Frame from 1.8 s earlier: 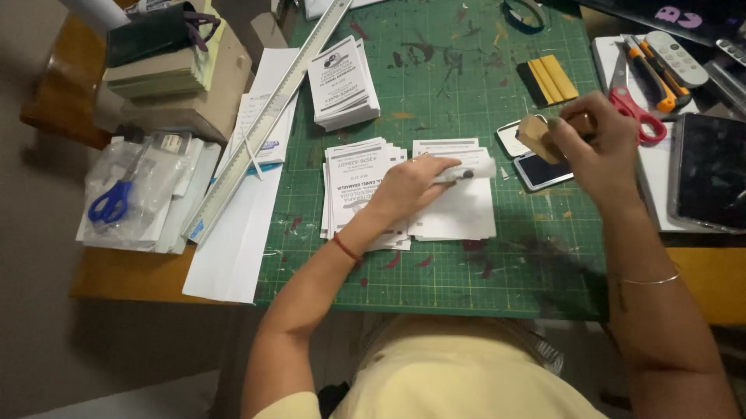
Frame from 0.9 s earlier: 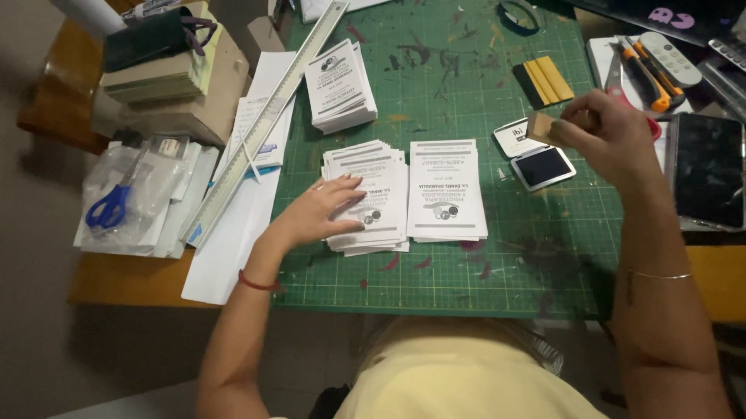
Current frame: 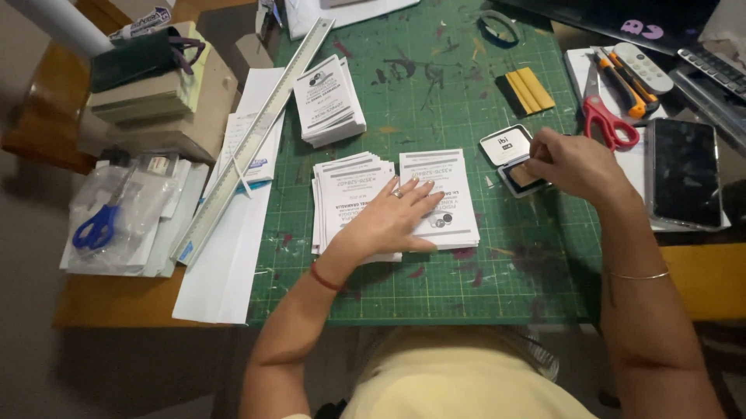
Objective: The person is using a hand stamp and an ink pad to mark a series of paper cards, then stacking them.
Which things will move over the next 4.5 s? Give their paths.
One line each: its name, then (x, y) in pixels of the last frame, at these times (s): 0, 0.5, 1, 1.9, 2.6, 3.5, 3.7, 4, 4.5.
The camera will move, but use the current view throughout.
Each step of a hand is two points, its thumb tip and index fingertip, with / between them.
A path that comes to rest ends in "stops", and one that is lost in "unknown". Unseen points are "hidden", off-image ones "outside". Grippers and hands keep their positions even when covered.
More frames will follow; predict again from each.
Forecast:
wooden hand stamp: (527, 172) (526, 176) (528, 171) (517, 170) (516, 163) (519, 162) (518, 171) (516, 169) (515, 200)
left hand: (436, 249)/(442, 193) (437, 244)/(441, 195) (437, 231)/(440, 191) (438, 249)/(446, 196) (429, 250)/(447, 196) (418, 195)/(427, 197) (417, 191)/(423, 198) (427, 212)/(429, 214) (433, 212)/(439, 200)
right hand: (529, 167)/(535, 158) (525, 164)/(534, 162) (524, 165)/(536, 162) (518, 159)/(527, 155) (521, 153)/(528, 149) (521, 149)/(530, 147) (517, 154)/(522, 157) (519, 152)/(523, 152) (504, 187)/(512, 189)

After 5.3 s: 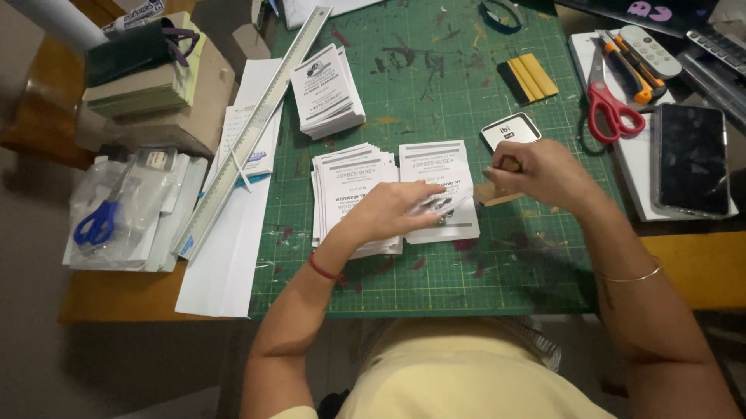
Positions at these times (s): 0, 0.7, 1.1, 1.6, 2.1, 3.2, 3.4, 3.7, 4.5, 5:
wooden hand stamp: (499, 190) (496, 191) (506, 187) (440, 213) (432, 216) (543, 131) (534, 135) (523, 150) (529, 156) (530, 157)
folded white printed card: (438, 189) (438, 189) (440, 190) (437, 192) (435, 191) (364, 181) (355, 202) (354, 201) stops
left hand: (440, 218)/(446, 190) (446, 230)/(450, 184) (432, 208)/(440, 191) (414, 167)/(420, 166) (418, 172)/(423, 170) (314, 147)/(315, 132) (334, 196)/(332, 189) (348, 241)/(352, 236) (438, 240)/(447, 192) (437, 240)/(443, 192)
right hand: (490, 179)/(497, 173) (489, 180)/(494, 174) (498, 173)/(503, 170) (446, 213)/(450, 201) (437, 218)/(443, 204) (555, 120)/(568, 114) (540, 129)/(550, 123) (531, 149)/(534, 143) (528, 143)/(543, 143) (529, 144)/(543, 142)

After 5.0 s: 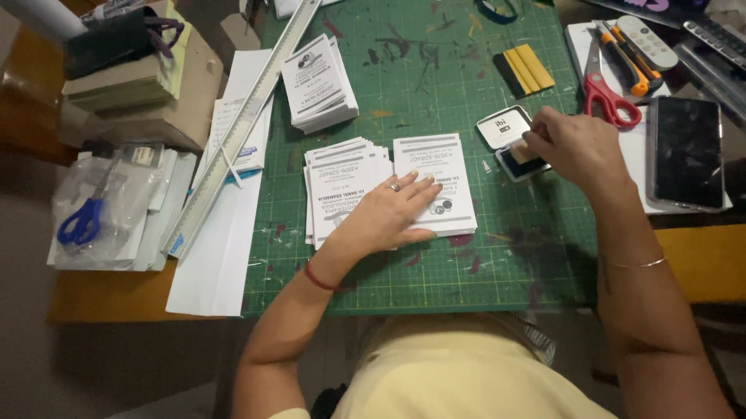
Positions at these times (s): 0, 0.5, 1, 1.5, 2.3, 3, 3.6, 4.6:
wooden hand stamp: (526, 151) (524, 155) (526, 154) (528, 154) (528, 155) (524, 150) (448, 198) (427, 206)
left hand: (432, 236)/(438, 187) (424, 204)/(434, 180) (433, 234)/(439, 184) (497, 353)/(568, 319) (431, 232)/(436, 168) (432, 200)/(431, 160) (422, 176)/(413, 135) (422, 176)/(420, 139)
right hand: (524, 138)/(538, 135) (523, 143)/(540, 143) (528, 140)/(541, 137) (528, 141)/(542, 140) (529, 144)/(543, 141) (526, 136)/(542, 137) (451, 201)/(463, 187) (429, 203)/(443, 200)

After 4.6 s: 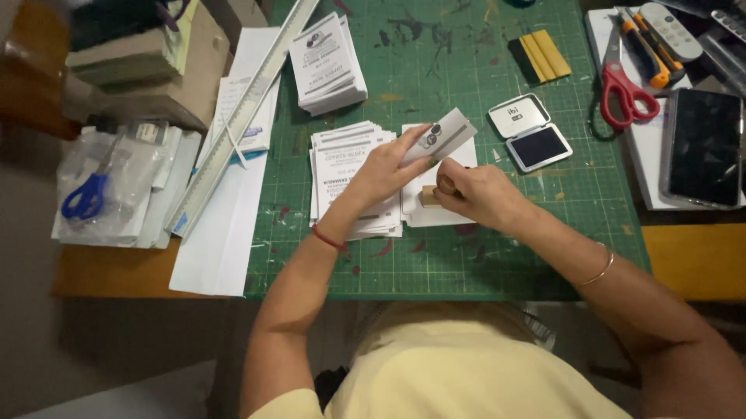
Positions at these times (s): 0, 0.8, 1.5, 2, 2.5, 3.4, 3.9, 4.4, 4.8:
wooden hand stamp: (435, 194) (551, 124) (535, 135) (537, 141) stops
folded white printed card: (441, 166) (426, 147) (354, 181) stops
left hand: (431, 164)/(430, 126) (391, 141)/(382, 100) (355, 203)/(357, 174) (442, 225)/(453, 170) (446, 216)/(454, 175) (438, 190)/(440, 189) (447, 218)/(456, 175) (442, 214)/(456, 170) (444, 209)/(454, 169)
right hand: (437, 191)/(452, 188) (560, 107)/(570, 107) (543, 131)/(547, 125) (539, 130)/(550, 128) (537, 130)/(551, 128) (539, 132)/(550, 127) (539, 132)/(549, 127) (538, 132)/(550, 127) (527, 121)/(562, 76)

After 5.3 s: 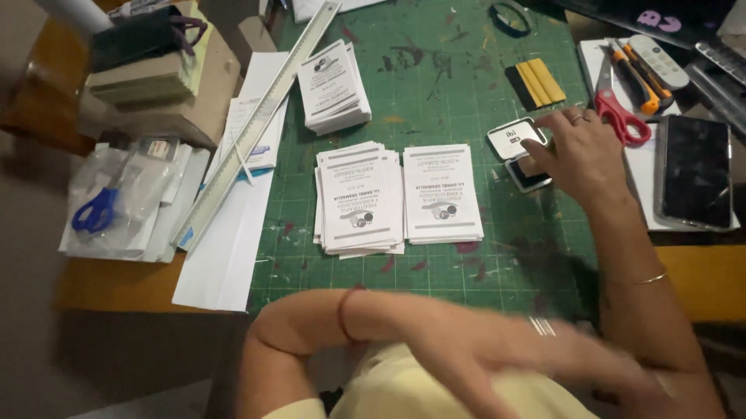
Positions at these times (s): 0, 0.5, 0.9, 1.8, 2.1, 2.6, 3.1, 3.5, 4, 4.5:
wooden hand stamp: (532, 165) (532, 165) (532, 165) (526, 165) (526, 164) (445, 211) (438, 207) (426, 213) (423, 215) (517, 158)
left hand: (500, 416)/(642, 384) (481, 274)/(512, 208) (434, 237)/(444, 177) (434, 184)/(432, 144) (434, 180)/(432, 145) (428, 176)/(428, 144) (429, 177)/(429, 144) (427, 175)/(429, 144) (428, 177)/(430, 143) (418, 160)/(421, 131)
right hand: (523, 145)/(537, 122) (526, 145)/(538, 128) (526, 145)/(537, 128) (529, 159)/(541, 151) (531, 159)/(543, 154) (447, 212)/(452, 194) (433, 206)/(445, 197) (432, 210)/(433, 200) (426, 211)/(434, 203) (539, 138)/(544, 134)

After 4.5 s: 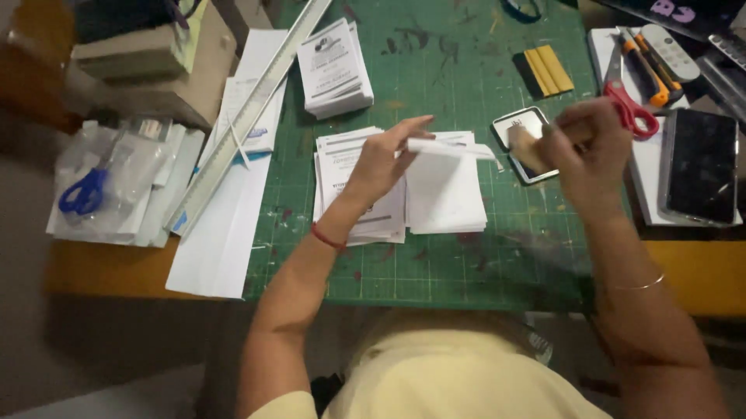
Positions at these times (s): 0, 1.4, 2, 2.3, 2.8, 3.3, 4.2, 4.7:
wooden hand stamp: (532, 148) (539, 154) (539, 154) (539, 159) (539, 158) (540, 153) (450, 207) (435, 198)
folded white printed card: (446, 178) (356, 182) stops
left hand: (427, 147)/(431, 117) (393, 180)/(415, 163) (441, 236)/(450, 180) (444, 233)/(452, 181) (442, 229)/(448, 172) (441, 208)/(445, 170) (436, 166)/(433, 142) (437, 167)/(432, 144)
right hand: (554, 128)/(560, 124) (547, 151)/(553, 144) (546, 147)/(555, 141) (542, 153)/(549, 144) (545, 152)/(551, 145) (547, 149)/(554, 141) (451, 205)/(461, 193) (439, 196)/(450, 191)

